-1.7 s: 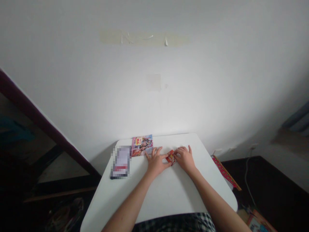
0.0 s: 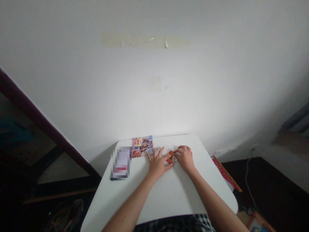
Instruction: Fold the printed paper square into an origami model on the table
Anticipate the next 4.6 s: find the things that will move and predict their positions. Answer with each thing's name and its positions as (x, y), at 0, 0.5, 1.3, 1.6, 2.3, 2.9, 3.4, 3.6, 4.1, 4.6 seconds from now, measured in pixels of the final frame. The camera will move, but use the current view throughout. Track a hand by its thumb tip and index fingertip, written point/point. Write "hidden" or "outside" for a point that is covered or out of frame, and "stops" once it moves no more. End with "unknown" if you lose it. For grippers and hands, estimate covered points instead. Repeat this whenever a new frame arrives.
right hand: (175, 154)/(174, 153) (176, 153)/(174, 153) (176, 154)/(174, 153) (176, 155)/(174, 153) (174, 161)/(174, 153) (174, 161)/(174, 153) (173, 163)/(174, 153) (173, 163)/(174, 153) (172, 166)/(173, 153) (175, 160)/(174, 153)

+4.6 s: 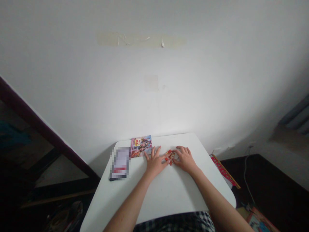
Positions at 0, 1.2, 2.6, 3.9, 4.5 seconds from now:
left hand: (169, 161)/(170, 154) (169, 162)/(170, 155) (169, 162)/(168, 153) (164, 159)/(162, 158) (165, 157)/(163, 156)
right hand: (174, 159)/(173, 152) (174, 159)/(173, 152) (174, 154)/(172, 152) (172, 159)/(170, 157) (170, 160)/(170, 158)

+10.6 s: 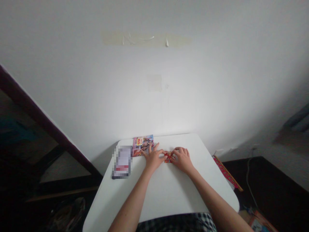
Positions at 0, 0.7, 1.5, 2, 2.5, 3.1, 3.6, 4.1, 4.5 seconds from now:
right hand: (170, 158)/(171, 155) (177, 161)/(170, 155) (173, 159)/(171, 156) (173, 160)/(171, 155) (176, 160)/(171, 156) (176, 160)/(171, 156) (172, 159)/(172, 156) (173, 159)/(172, 156) (176, 161)/(171, 155)

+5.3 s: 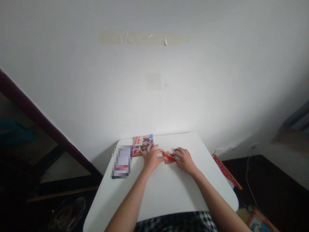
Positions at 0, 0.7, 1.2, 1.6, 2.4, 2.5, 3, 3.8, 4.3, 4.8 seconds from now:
red printed origami paper: (169, 157) (169, 156) (172, 152) (178, 147) (170, 155) (170, 156) (169, 157) stops
left hand: (165, 158)/(164, 153) (166, 159)/(164, 153) (165, 156)/(162, 147) (163, 153)/(162, 147) (166, 158)/(167, 152) (166, 159)/(167, 152) (168, 161)/(168, 154) (169, 167)/(170, 156) (172, 165)/(170, 157) (172, 166)/(170, 157)
right hand: (178, 161)/(171, 155) (174, 157)/(173, 154) (177, 154)/(177, 155) (183, 151)/(182, 150) (179, 159)/(171, 153) (182, 159)/(173, 152) (177, 157)/(174, 155) (174, 155)/(174, 156) stops

